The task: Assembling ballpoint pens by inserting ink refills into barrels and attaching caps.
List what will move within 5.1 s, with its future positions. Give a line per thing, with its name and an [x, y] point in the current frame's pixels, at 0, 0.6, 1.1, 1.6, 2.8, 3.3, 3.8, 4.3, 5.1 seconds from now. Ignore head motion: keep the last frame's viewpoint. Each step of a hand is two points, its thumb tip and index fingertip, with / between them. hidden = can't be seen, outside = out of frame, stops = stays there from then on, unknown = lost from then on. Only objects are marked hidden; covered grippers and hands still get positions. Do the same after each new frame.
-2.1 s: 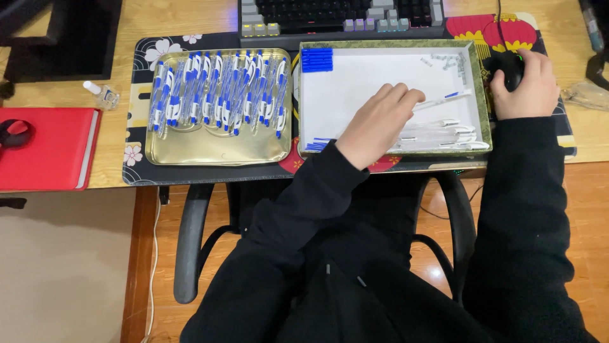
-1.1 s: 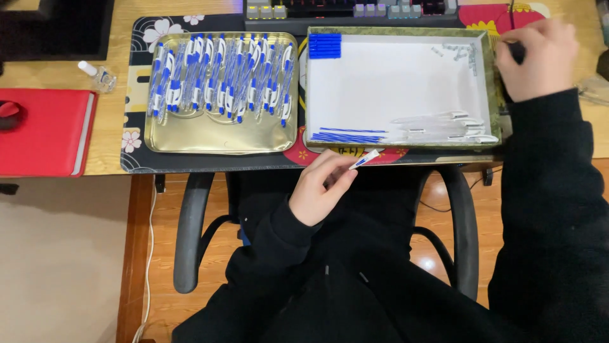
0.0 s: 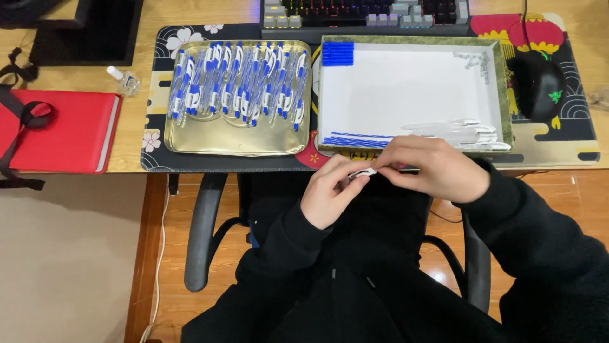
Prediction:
clear pen barrel with white clip: [354, 176] [342, 171] [342, 169] [344, 170] [337, 166] [338, 167] [337, 169] [337, 171] [330, 170]
blue push-button pen cap: hidden hidden hidden hidden hidden [338, 66] [337, 70] [335, 91] [361, 154]
left hand: [365, 177]/[371, 162] [356, 167]/[359, 155] [355, 167]/[358, 156] [356, 170]/[357, 160] [348, 163]/[353, 145] [350, 164]/[354, 149] [350, 165]/[354, 150] [350, 165]/[355, 152] [347, 163]/[347, 154]
right hand: [381, 169]/[371, 168] [365, 158]/[360, 145] [352, 137]/[355, 135] [357, 138]/[361, 137] [374, 132]/[380, 103] [341, 102]/[333, 81] [339, 99]/[336, 76] [349, 108]/[342, 100] [355, 157]/[349, 157]

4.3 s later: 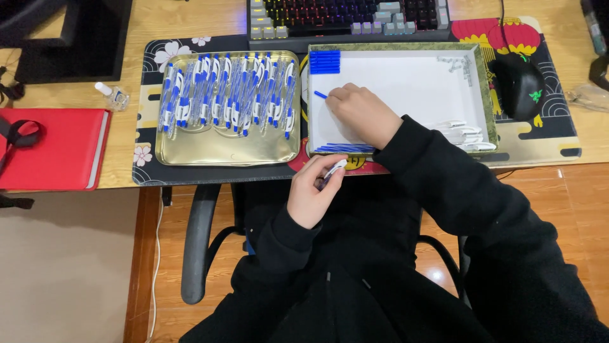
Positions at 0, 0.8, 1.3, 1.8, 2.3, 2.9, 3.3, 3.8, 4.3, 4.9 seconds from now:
clear pen barrel with white clip: [329, 174] [323, 174] [325, 178] [322, 176] [325, 176] [333, 179] [325, 177] [330, 182] [327, 190] [320, 190]
blue push-button pen cap: [324, 96] [352, 157] [349, 157] [344, 154] [344, 162] [349, 169] [345, 161] [349, 172] [328, 161] [294, 162]
left hand: [342, 169]/[346, 155] [339, 166]/[339, 157] [341, 169]/[342, 161] [335, 167]/[338, 161] [340, 167]/[342, 159] [351, 172]/[352, 163] [341, 168]/[343, 161] [351, 175]/[351, 167] [334, 167]/[338, 166] [295, 154]/[299, 182]
right hand: [339, 112]/[332, 104] [347, 160]/[341, 160] [344, 165]/[342, 155] [340, 157]/[333, 139] [350, 164]/[344, 158] [352, 165]/[348, 159] [353, 155]/[346, 153] [356, 172]/[344, 170] [496, 54]/[485, 58] [507, 70]/[530, 56]

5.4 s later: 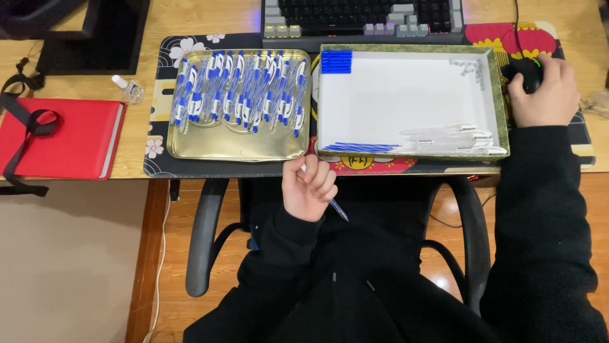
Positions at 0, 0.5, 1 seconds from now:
left hand: [308, 159]/[306, 183] [294, 153]/[301, 184] [296, 152]/[302, 183]

